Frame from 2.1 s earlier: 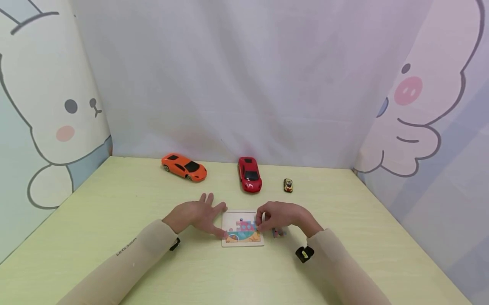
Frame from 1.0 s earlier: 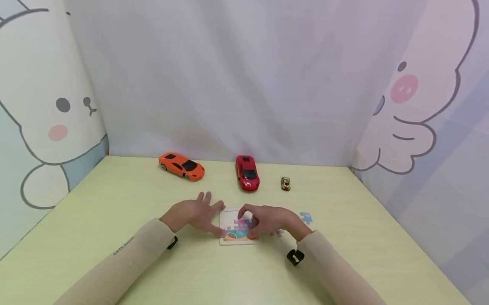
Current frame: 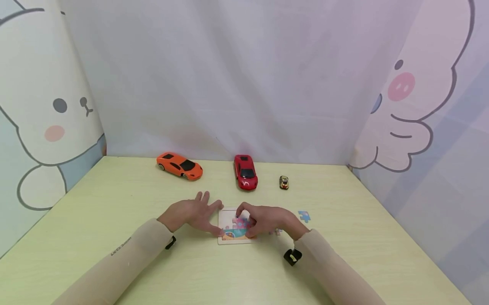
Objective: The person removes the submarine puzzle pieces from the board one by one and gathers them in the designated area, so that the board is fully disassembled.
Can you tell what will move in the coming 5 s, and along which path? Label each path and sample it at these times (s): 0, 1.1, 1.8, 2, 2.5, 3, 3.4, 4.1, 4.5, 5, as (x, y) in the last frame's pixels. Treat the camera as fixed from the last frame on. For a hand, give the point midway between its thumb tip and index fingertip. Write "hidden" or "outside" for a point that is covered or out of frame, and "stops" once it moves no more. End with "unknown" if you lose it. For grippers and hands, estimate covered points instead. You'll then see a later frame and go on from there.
pink center puzzle piece: (239, 224) (239, 221) (240, 221) (240, 221) (240, 221) (240, 220) (244, 220) (273, 222) (283, 227) (288, 228)
right hand: (241, 229) (241, 224) (241, 219) (241, 219) (240, 219) (238, 221) (244, 219) (272, 219) (284, 224) (287, 225)

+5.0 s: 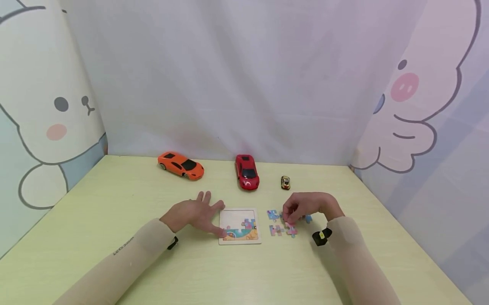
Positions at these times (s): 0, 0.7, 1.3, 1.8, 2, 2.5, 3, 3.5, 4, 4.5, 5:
pink and blue edge puzzle piece: (249, 224) (249, 224) (249, 224) (249, 224) (249, 224) (249, 224) (249, 225) (250, 223) (250, 223) (253, 220) (270, 217)
right hand: (289, 226) (290, 225) (282, 220) (270, 223) (262, 225) (250, 228) (250, 230) (250, 229) (251, 230) (256, 224) (272, 222)

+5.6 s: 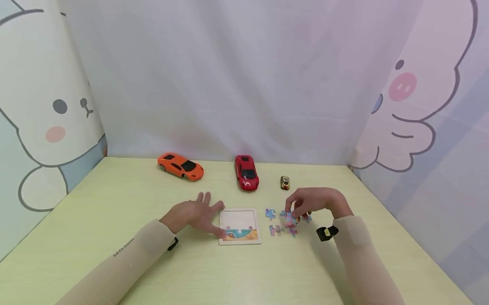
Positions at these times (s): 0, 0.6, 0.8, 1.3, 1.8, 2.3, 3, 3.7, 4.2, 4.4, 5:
pink and blue edge puzzle piece: (290, 219) (300, 225) (303, 226) (310, 230) stops
right hand: (293, 220) (305, 225) (307, 227) (312, 229) (314, 228) (309, 224) (285, 218) (261, 223) (245, 235) (240, 239) (233, 241)

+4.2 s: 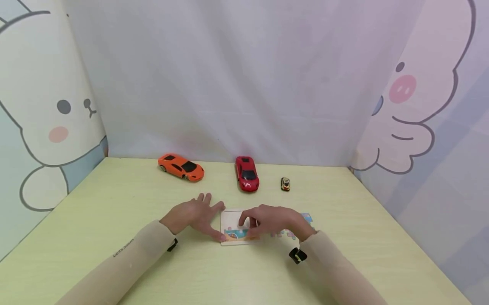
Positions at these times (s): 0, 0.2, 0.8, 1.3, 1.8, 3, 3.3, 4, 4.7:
teal and orange corner puzzle piece: (231, 236) (231, 236) (230, 235) (230, 234) (230, 234) (230, 234) (230, 233) (257, 230) (272, 228)
right hand: (244, 235) (240, 239) (233, 241) (234, 241) (234, 240) (229, 234) (232, 234) (261, 227) (274, 226)

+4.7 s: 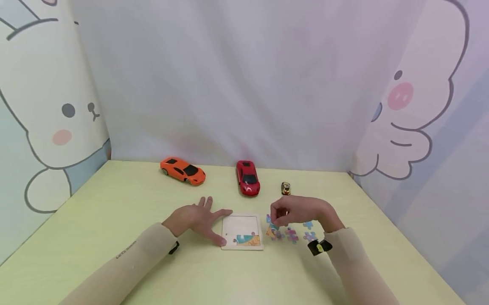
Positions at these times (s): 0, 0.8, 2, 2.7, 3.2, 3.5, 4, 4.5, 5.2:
teal and orange corner puzzle piece: (273, 231) (289, 239) (282, 254) stops
right hand: (276, 229) (290, 238) (282, 251) (271, 245) (258, 242) (248, 242) (245, 245) stops

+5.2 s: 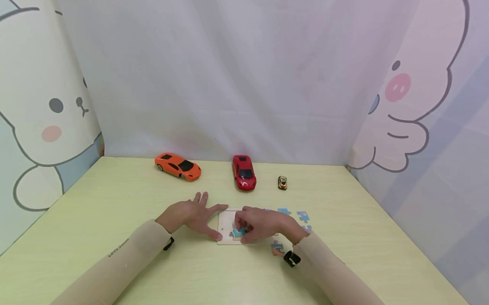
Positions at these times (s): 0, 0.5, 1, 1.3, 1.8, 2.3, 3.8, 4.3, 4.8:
mostly teal edge puzzle piece: (238, 233) (237, 233) (242, 231) (248, 230) (265, 228) (283, 232) (295, 247) stops
right hand: (240, 239) (238, 237) (244, 233) (250, 230) (267, 230) (286, 233) (298, 247) (300, 246) (288, 241)

